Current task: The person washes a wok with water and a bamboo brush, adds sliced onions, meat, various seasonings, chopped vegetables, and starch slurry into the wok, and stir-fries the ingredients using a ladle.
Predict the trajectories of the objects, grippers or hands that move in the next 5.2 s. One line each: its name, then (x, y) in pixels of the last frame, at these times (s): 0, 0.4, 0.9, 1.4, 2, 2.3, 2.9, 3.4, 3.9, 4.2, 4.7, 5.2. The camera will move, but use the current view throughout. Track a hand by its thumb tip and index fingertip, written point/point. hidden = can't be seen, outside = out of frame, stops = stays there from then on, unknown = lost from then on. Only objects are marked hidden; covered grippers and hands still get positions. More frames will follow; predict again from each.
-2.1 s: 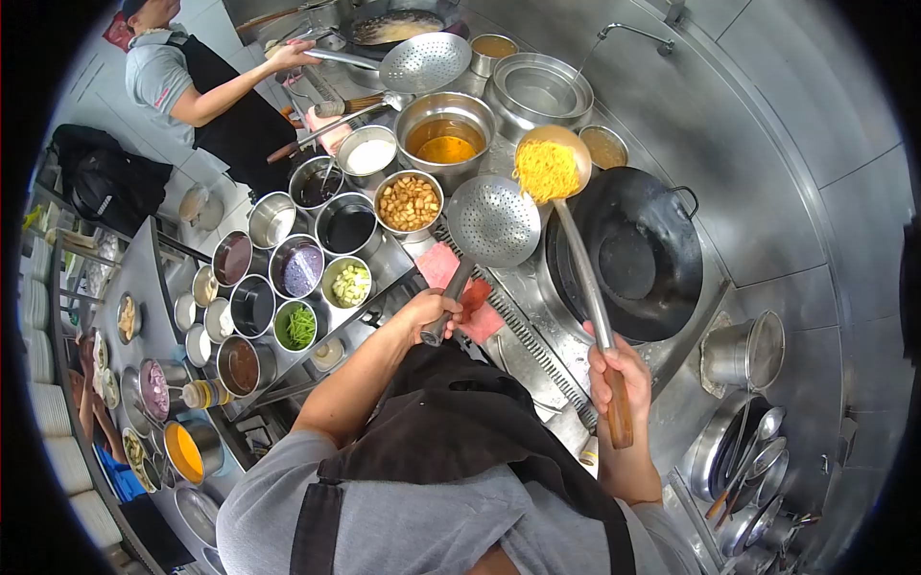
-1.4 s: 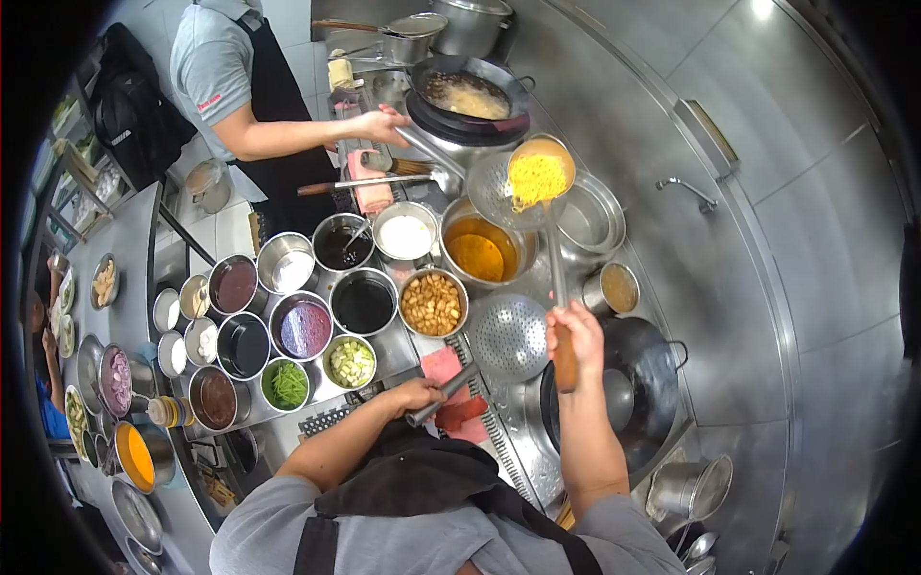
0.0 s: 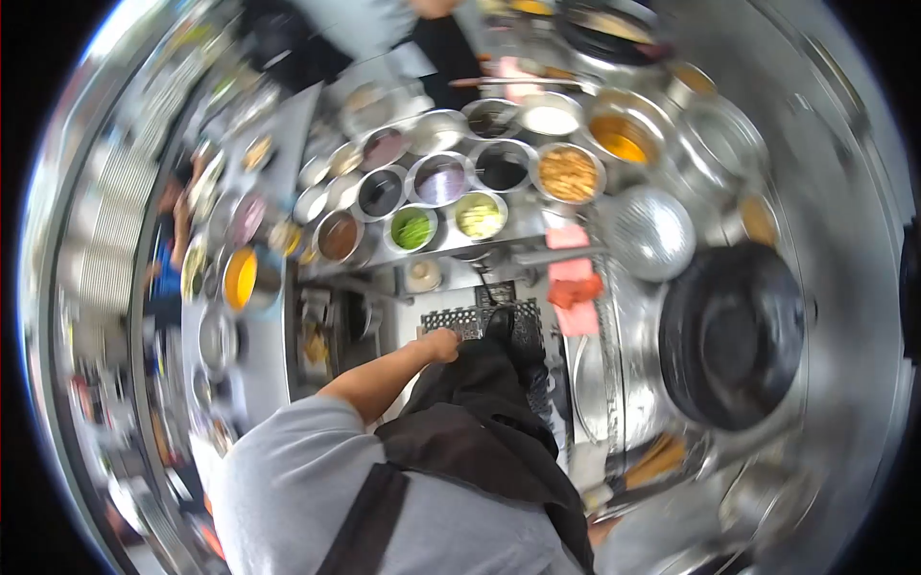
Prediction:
left hand: (452, 347)/(455, 341) (403, 380)/(404, 374) (327, 475)/(326, 467) (274, 475)/(265, 472) (277, 472)/(265, 469) (289, 459)/(278, 452) (359, 474)/(359, 471) (312, 480)/(313, 475) (299, 494)/(291, 487) (302, 493)/(300, 491) (305, 488)/(307, 490) (392, 553)/(394, 553)
right hand: (603, 500)/(621, 499) (654, 422)/(663, 415) (459, 448)/(460, 438) (442, 458)/(447, 448) (486, 482)/(490, 477) (479, 465)/(482, 456) (487, 466)/(493, 461) (469, 468)/(478, 467) (435, 475)/(443, 474) (429, 460)/(435, 456) (445, 461)/(450, 457) (433, 441)/(436, 437)

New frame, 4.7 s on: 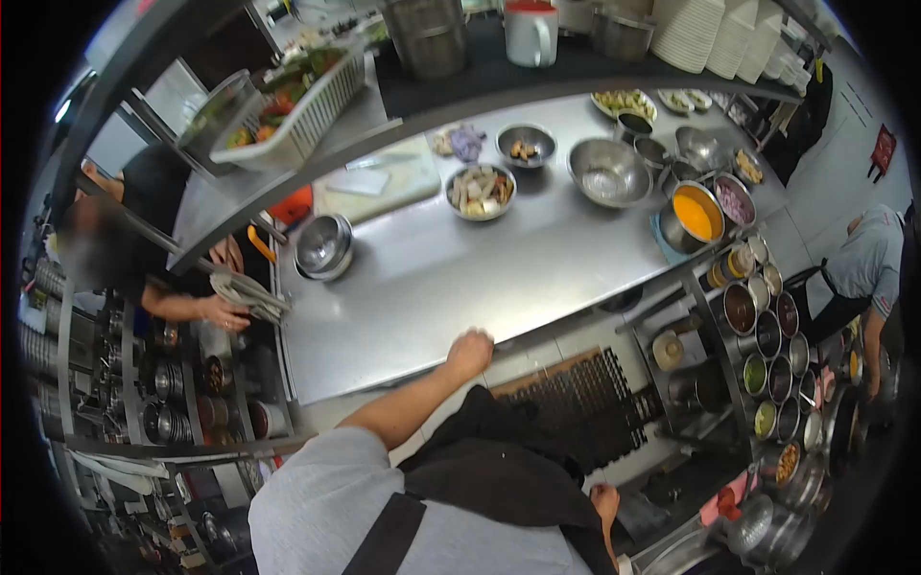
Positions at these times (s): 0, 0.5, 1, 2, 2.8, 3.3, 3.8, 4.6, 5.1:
left hand: (489, 344)/(484, 345) (378, 422)/(377, 423) (538, 333)/(538, 315) (513, 323)/(515, 310) (571, 393)/(585, 378) (505, 432)/(508, 418) (489, 458)/(490, 449) (512, 451)/(509, 444) (582, 370)/(577, 364)
right hand: (595, 484)/(596, 484) (608, 465)/(610, 465) (602, 468)/(603, 469) (586, 535)/(577, 541) (585, 540)/(579, 533) (589, 542)/(578, 537) (586, 533)/(567, 536) (658, 480)/(654, 484) (669, 502)/(662, 511)

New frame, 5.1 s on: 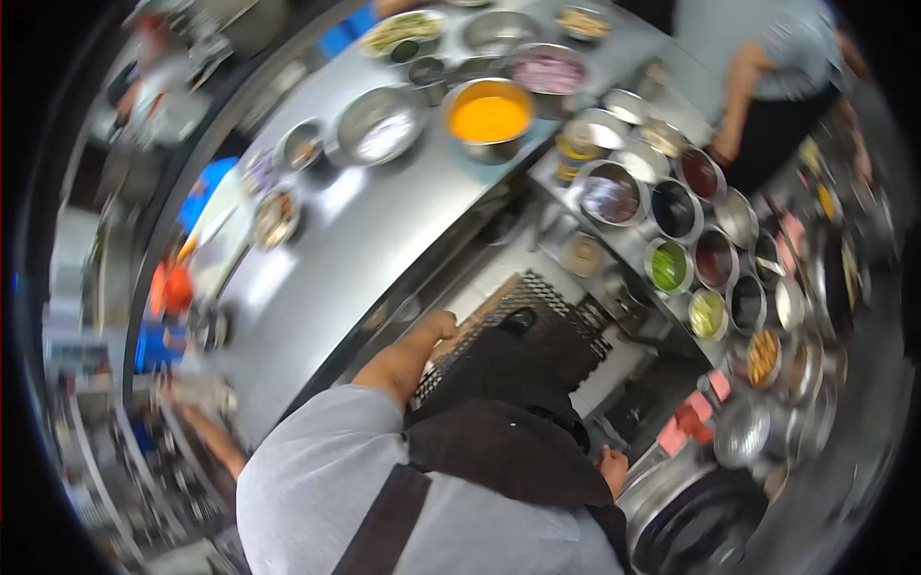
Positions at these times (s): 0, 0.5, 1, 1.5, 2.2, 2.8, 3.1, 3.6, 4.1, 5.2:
steel ladle with wooden handle: (584, 571) (584, 571) (574, 572) outside (806, 446) (751, 560) outside outside outside (561, 566)
left hand: (452, 329)/(449, 323) (549, 274)/(547, 270) (592, 369)/(595, 367) (601, 347)/(599, 341) (597, 331)/(587, 329) (768, 509)/(761, 507) (725, 536)/(719, 538) (727, 541)/(722, 542) (756, 472)/(754, 467) (688, 418)/(697, 414)
right hand: (607, 442)/(602, 453) (557, 548)/(548, 554) (527, 552)/(524, 555) outside (802, 453)/(800, 453) outside/(739, 571) outside outside outside (555, 555)/(556, 563)

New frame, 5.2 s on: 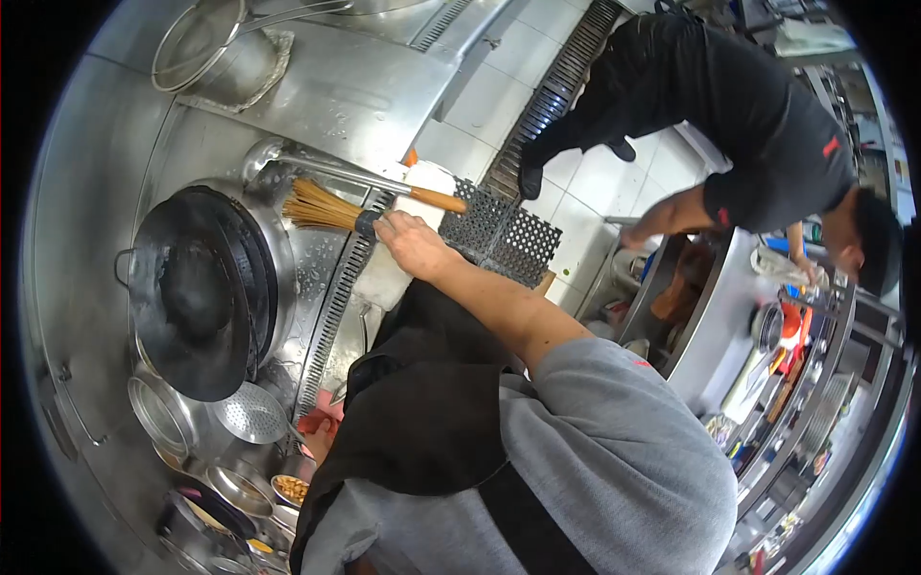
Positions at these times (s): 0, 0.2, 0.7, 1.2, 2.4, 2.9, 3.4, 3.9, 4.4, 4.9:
bamboo wok brush: (334, 211) (331, 211) (325, 225) (385, 223) (188, 286) (213, 302) (205, 341) (169, 309) (201, 219) (229, 188)
red cloth: (312, 423) (311, 424) (298, 436) (361, 335) (422, 492) (490, 453) (476, 456) (470, 453) (478, 434) (423, 459)
left hand: (324, 416)/(312, 413) (319, 419)/(314, 413) (291, 426)/(286, 407) (374, 345)/(374, 324) (428, 485)/(427, 486) (466, 445)/(469, 442) (466, 453)/(468, 448) (471, 443)/(474, 443) (476, 427)/(479, 423) (415, 453)/(409, 447)
right hand: (391, 235)/(379, 215) (391, 236)/(377, 212) (368, 259)/(374, 231) (463, 307)/(461, 266) (167, 297)/(156, 293) (190, 320)/(173, 312) (202, 385)/(196, 372) (185, 331)/(167, 320) (195, 231)/(186, 213) (245, 188)/(251, 178)

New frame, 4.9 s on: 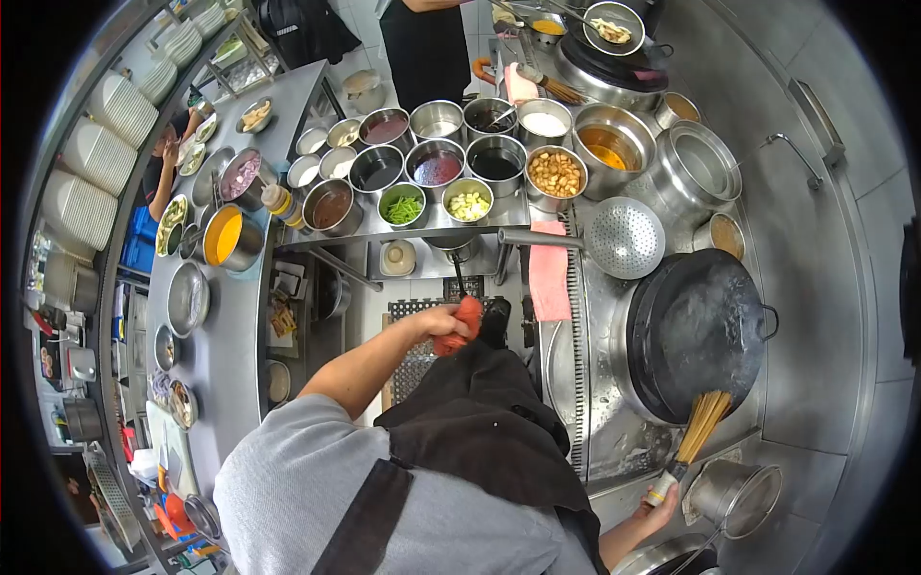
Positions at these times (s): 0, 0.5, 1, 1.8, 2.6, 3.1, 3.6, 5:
black wok: (701, 335) (701, 335) (701, 335) (699, 328) (700, 323) (712, 362) (715, 349) (698, 334)
bamboo wok brush: (692, 440) (689, 436) (689, 436) (665, 435) (656, 431) (668, 466) (671, 459) (774, 411)
red cloth: (459, 325) (610, 321) (646, 336) (633, 332) (649, 290) (654, 320) (661, 307) (561, 279)
left hand: (470, 330)/(474, 321) (631, 317)/(627, 324) (655, 340)/(652, 346) (634, 333)/(637, 342) (649, 310)/(648, 304) (644, 342)/(668, 320) (650, 332)/(661, 320) (561, 289)/(562, 268)
right hand: (678, 481)/(676, 477) (671, 477)/(670, 475) (670, 476)/(669, 472) (638, 489)/(646, 486) (614, 470)/(637, 463) (627, 476)/(644, 464) (630, 468)/(650, 455) (744, 438)/(761, 434)

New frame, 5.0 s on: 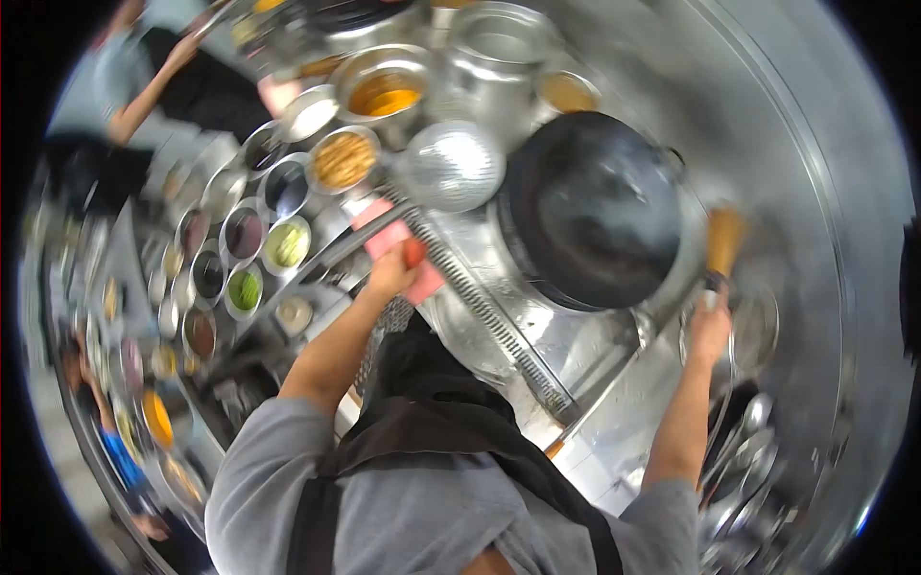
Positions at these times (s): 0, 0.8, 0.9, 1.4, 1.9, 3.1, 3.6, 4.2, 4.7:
bamboo wok brush: (719, 252) (631, 365) (565, 375) (551, 382) (538, 389) stops
red cloth: (412, 253) (392, 263) stops
steel pot with blue lid: hidden hidden hidden hidden hidden hidden (391, 509) (346, 445) (308, 437)
left hand: (415, 264)/(405, 243) (382, 393)/(379, 381) (374, 424)/(374, 418) (443, 541)/(445, 539) (416, 539)/(414, 536) (409, 520)/(413, 521) (420, 513)/(415, 514) (375, 467)/(366, 462) (330, 454)/(324, 454)
right hand: (699, 296)/(718, 281) (590, 367)/(604, 362) (540, 379)/(549, 369) (467, 401)/(470, 386) (457, 515)/(451, 508) (482, 515)/(485, 507) (522, 497)/(522, 490) (528, 501)/(530, 496) (462, 497)/(467, 492)

